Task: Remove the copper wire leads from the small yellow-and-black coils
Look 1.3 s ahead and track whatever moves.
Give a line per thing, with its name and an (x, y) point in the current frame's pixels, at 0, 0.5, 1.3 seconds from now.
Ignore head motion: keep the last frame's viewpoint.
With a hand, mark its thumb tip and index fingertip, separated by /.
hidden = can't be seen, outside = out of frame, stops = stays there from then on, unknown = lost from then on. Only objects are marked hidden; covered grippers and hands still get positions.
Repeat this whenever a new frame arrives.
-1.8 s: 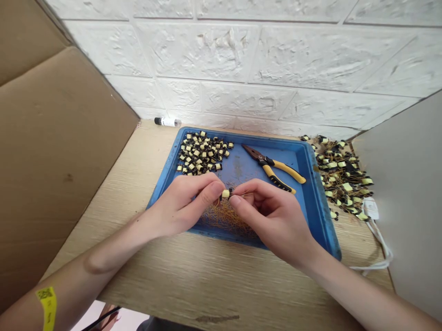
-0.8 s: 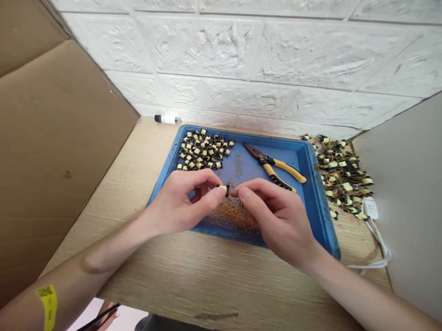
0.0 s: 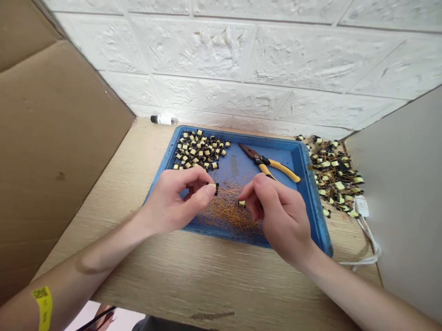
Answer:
right hand: (248, 173)/(240, 203) (241, 184)/(247, 207) (230, 190)/(229, 198)

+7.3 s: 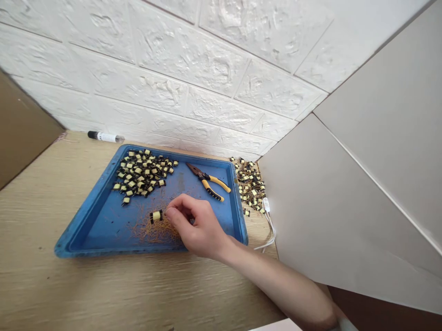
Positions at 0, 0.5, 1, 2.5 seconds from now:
small yellow-and-black coil: (156, 216) (155, 216) (161, 208) (153, 204)
right hand: (164, 211)/(168, 220) (164, 211)/(168, 220) (169, 202)/(172, 213) (179, 191)/(171, 209)

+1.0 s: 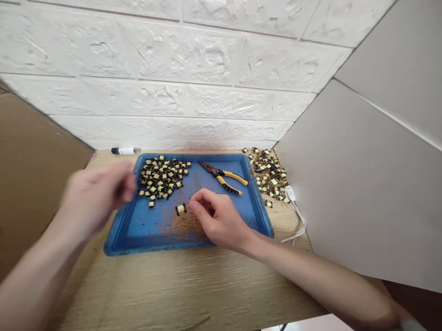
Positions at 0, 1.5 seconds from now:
left hand: (150, 166)/(149, 180) (175, 207)/(177, 215)
right hand: (187, 203)/(191, 213) (194, 192)/(190, 209)

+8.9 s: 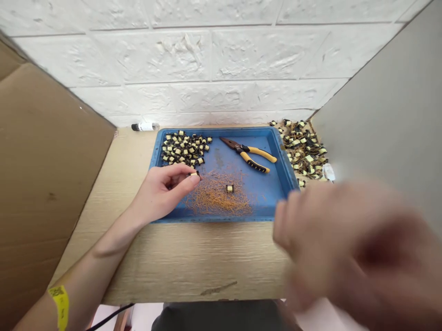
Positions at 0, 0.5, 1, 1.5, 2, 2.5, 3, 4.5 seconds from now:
left hand: (200, 178)/(197, 183) (201, 182)/(200, 189) (201, 180)/(201, 187) (199, 182)/(199, 189) stops

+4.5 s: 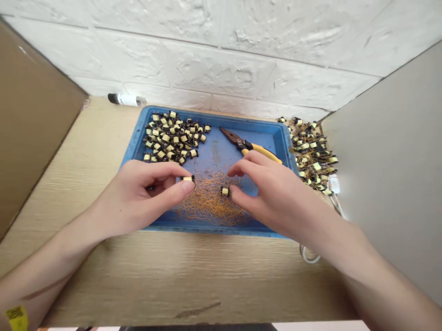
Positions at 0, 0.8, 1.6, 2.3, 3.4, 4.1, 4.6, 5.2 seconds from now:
small yellow-and-black coil: (188, 179) (186, 202) (189, 202) (192, 193) (192, 198) (192, 199) stops
small yellow-and-black coil: (225, 191) (211, 197) (209, 194) (215, 186) (215, 186) (215, 186) (215, 186) hidden
left hand: (191, 184)/(191, 194) (188, 202)/(202, 208) (192, 209)/(211, 207) (197, 197)/(193, 207) (194, 202)/(198, 207) (194, 204)/(198, 210) stops
right hand: (232, 184)/(226, 180) (220, 199)/(208, 196) (217, 197)/(210, 194) (227, 183)/(216, 180) (221, 199)/(211, 208) (218, 201)/(212, 211) (215, 200)/(211, 210) (202, 205)/(201, 209)

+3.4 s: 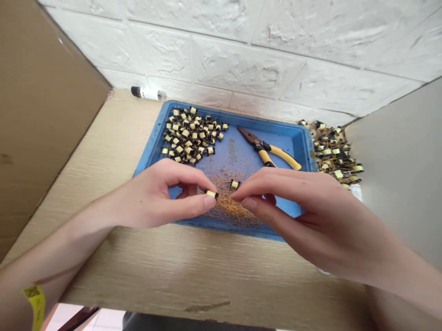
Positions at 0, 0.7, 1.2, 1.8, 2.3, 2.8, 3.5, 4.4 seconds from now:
small yellow-and-black coil: (211, 195) (211, 197) (211, 198) (212, 200) (212, 204) (212, 200) (213, 198) (214, 204)
left hand: (214, 199)/(216, 205) (214, 202)/(216, 208) (214, 202)/(217, 210) (216, 203)/(217, 211) (216, 211)/(212, 224) (214, 205)/(218, 212) (215, 201)/(216, 210) (217, 208)/(216, 217)
right hand: (245, 199)/(234, 208) (242, 201)/(235, 210) (237, 200)/(232, 209) (224, 203)/(221, 207) (219, 204)/(224, 214) (222, 196)/(223, 208) (225, 198)/(227, 203) (214, 222)/(227, 219)

